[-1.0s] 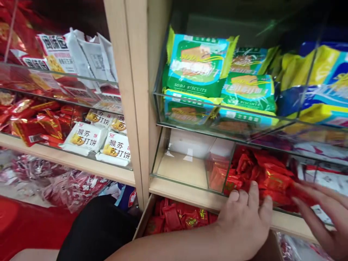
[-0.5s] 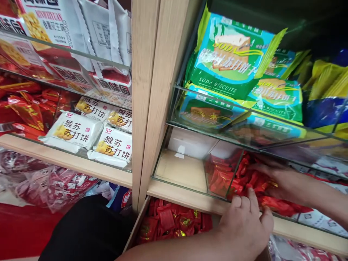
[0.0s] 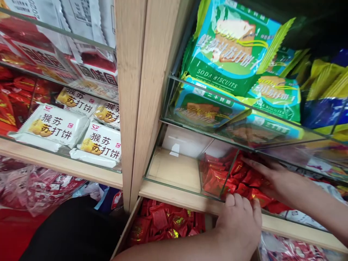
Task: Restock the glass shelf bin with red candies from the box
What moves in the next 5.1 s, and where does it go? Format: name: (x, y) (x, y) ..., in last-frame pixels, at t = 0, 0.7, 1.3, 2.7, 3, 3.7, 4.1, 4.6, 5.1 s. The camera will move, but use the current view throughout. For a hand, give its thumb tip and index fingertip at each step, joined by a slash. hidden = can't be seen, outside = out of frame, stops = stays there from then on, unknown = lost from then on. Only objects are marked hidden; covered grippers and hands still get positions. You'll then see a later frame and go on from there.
red candy packet with gold print: hidden hidden hidden hidden (305, 194) (270, 219) (263, 216) (267, 225) (291, 228)
left hand: (253, 214)/(254, 199) (251, 215)/(253, 198) (252, 214)/(257, 198) (272, 211)/(264, 182) (273, 207)/(265, 185) (242, 161)/(246, 156) (243, 155)/(246, 154) (267, 180)/(270, 170) (271, 189)/(279, 169)

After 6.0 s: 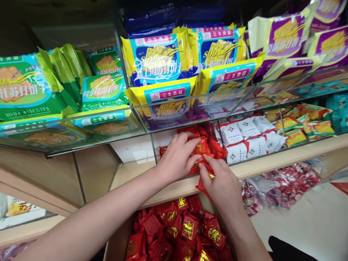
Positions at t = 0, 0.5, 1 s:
left hand: (198, 154)/(201, 139) (201, 171)/(200, 147) (208, 171)/(197, 157)
right hand: (203, 165)/(203, 156) (215, 160)/(213, 162) (219, 159)/(217, 161)

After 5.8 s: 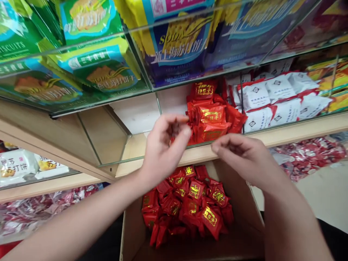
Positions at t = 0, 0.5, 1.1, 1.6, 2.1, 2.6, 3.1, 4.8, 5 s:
red candy packet with gold print: (196, 190) (196, 190) (179, 192) (190, 140) (181, 137) (180, 140) stops
red candy packet with gold print: hidden hidden hidden hidden hidden hidden hidden (209, 172) (230, 162)
left hand: (187, 132)/(189, 120) (173, 208)/(177, 211) (181, 201)/(176, 185) (166, 199)/(169, 192) (166, 215)/(169, 214) (169, 233)/(176, 224) (174, 227)/(178, 223) (204, 179)/(202, 154) (234, 162)/(228, 135)
right hand: (214, 149)/(213, 152) (192, 188)/(193, 184) (183, 190)/(189, 187) (195, 147)/(194, 132) (187, 137)/(185, 135) (188, 142)/(183, 136) (210, 211)/(207, 205) (222, 178)/(217, 168) (244, 165)/(237, 156)

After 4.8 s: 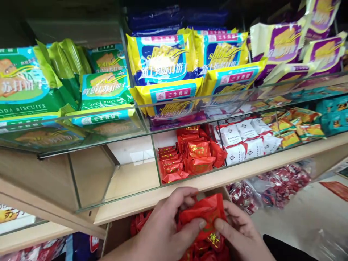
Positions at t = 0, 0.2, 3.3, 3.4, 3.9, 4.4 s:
red candy packet with gold print: (203, 214) (222, 201) (192, 133) (192, 134) (192, 131) hidden
left hand: (199, 223)/(196, 193) (225, 204)/(216, 174) (188, 125)/(183, 118) (188, 126)/(183, 119) (186, 127)/(185, 124) unknown
right hand: (217, 220)/(210, 208) (234, 204)/(227, 194) (196, 130)/(189, 124) (197, 130)/(190, 126) (196, 136)/(193, 135) (190, 233)/(179, 228)

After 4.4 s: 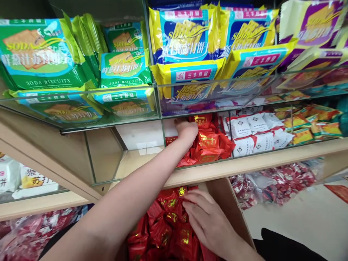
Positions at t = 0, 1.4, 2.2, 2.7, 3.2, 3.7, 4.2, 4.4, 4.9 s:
red candy packet with gold print: hidden hidden hidden (184, 216) (207, 122) (203, 120) (205, 122) stops
right hand: (191, 212)/(181, 207) (189, 198)/(195, 191) (169, 201)/(171, 195) (188, 223)/(185, 205) (222, 189)/(220, 197) (211, 201)/(206, 203) (199, 162)/(200, 147) (199, 163)/(200, 148) (199, 165)/(201, 148)

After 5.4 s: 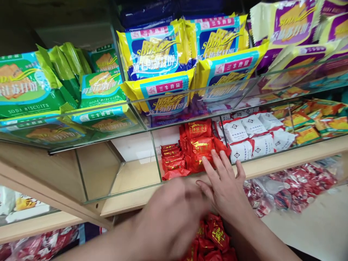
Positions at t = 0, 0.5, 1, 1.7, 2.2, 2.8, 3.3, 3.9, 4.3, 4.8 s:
red candy packet with gold print: hidden hidden hidden hidden hidden outside (205, 227) (201, 129) stops
left hand: (198, 213)/(211, 210) (152, 243)/(151, 217) (153, 248)/(154, 223) (155, 243)/(157, 220) (156, 245)/(158, 220) (162, 248)/(176, 249) (198, 225)/(194, 207) (196, 127)/(192, 126) (196, 122)/(193, 122) (193, 127)/(191, 127)
right hand: (199, 181)/(201, 159) (213, 209)/(206, 203) (185, 240)/(184, 221) (201, 215)/(205, 209) (194, 239)/(195, 232) outside/(158, 249) (211, 208)/(198, 191) (205, 203)/(201, 197) (207, 198)/(205, 180) (202, 185)/(201, 166)

